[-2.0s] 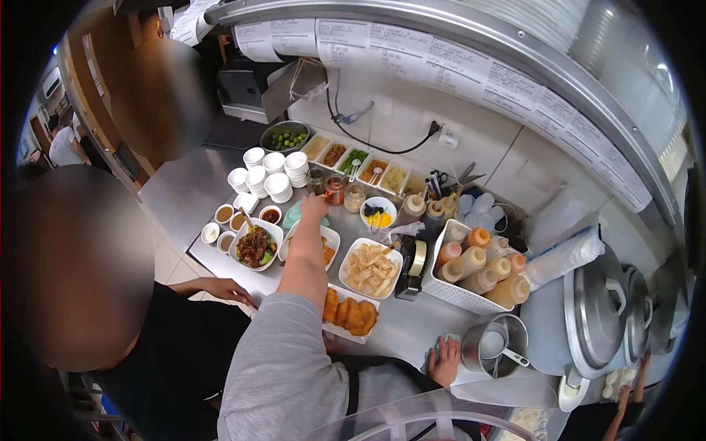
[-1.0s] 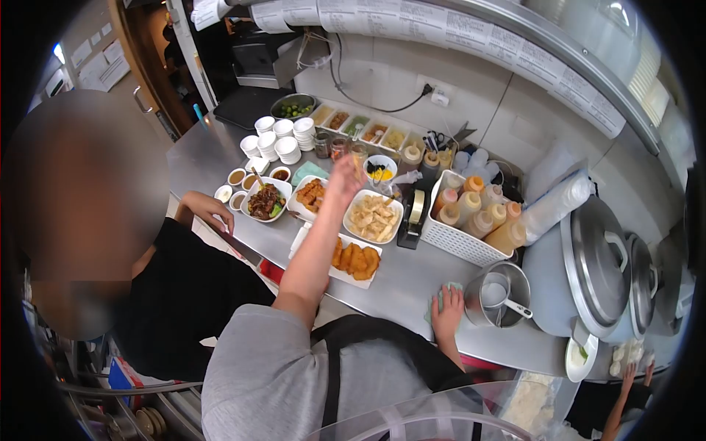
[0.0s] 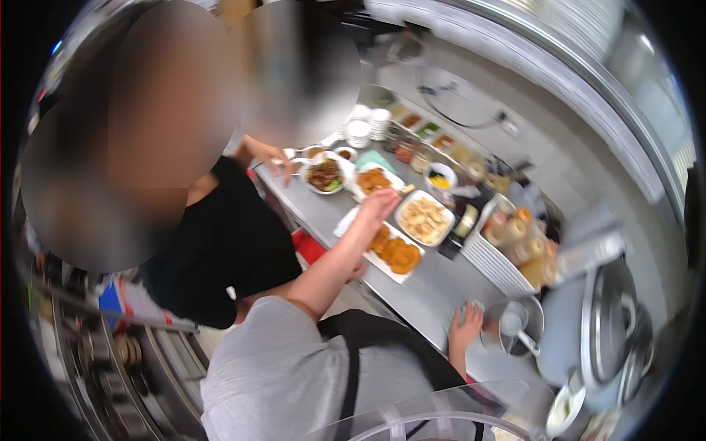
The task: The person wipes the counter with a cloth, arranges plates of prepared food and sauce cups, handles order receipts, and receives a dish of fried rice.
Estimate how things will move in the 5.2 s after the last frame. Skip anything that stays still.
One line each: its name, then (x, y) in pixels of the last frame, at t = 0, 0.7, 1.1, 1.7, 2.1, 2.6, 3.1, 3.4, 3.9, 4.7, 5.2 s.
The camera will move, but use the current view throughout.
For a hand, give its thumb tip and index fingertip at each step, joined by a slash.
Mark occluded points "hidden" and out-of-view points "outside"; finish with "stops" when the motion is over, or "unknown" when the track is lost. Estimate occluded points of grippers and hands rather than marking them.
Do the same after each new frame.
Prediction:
small yellowish stick-shaped tool: (405, 190) (304, 146) (290, 191) (285, 178) (285, 178) hidden hidden hidden hidden hidden hidden
left hand: (393, 197)/(394, 192) (299, 160)/(297, 158) (291, 196)/(290, 195) (282, 195)/(282, 192) (345, 161)/(338, 151) (135, 287)/(116, 266) (427, 352)/(452, 335) (474, 315)/(492, 299) (594, 30)/(585, 18) (603, 64)/(599, 46) (608, 67)/(596, 53)
right hand: (459, 313)/(470, 304) (464, 297)/(475, 287) (464, 298)/(476, 288) (465, 296)/(476, 287) (464, 296)/(475, 286) (465, 296)/(476, 287) (464, 296)/(476, 285) (432, 318)/(438, 308) (467, 330)/(482, 326) (357, 436)/(358, 435) (393, 415)/(394, 414)

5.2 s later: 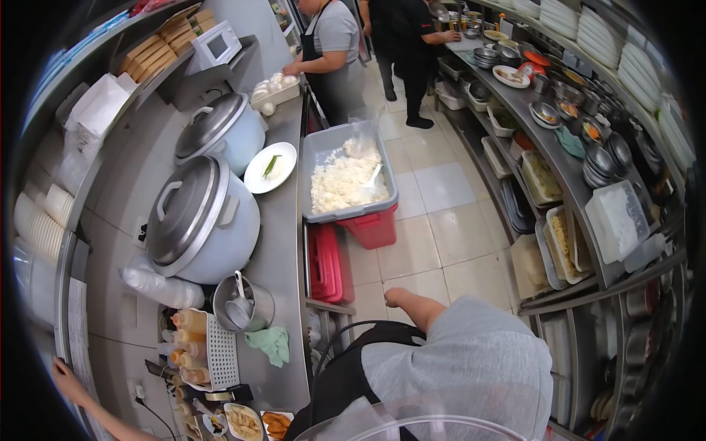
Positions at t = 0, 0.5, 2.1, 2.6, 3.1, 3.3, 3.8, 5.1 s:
green cleaning cloth: (268, 344) (268, 344) (268, 344) (279, 324) (292, 300) (298, 290) (260, 259) (260, 259)
large white plate of fried rice: hidden hidden hidden hidden hidden hidden (411, 157) (276, 310)

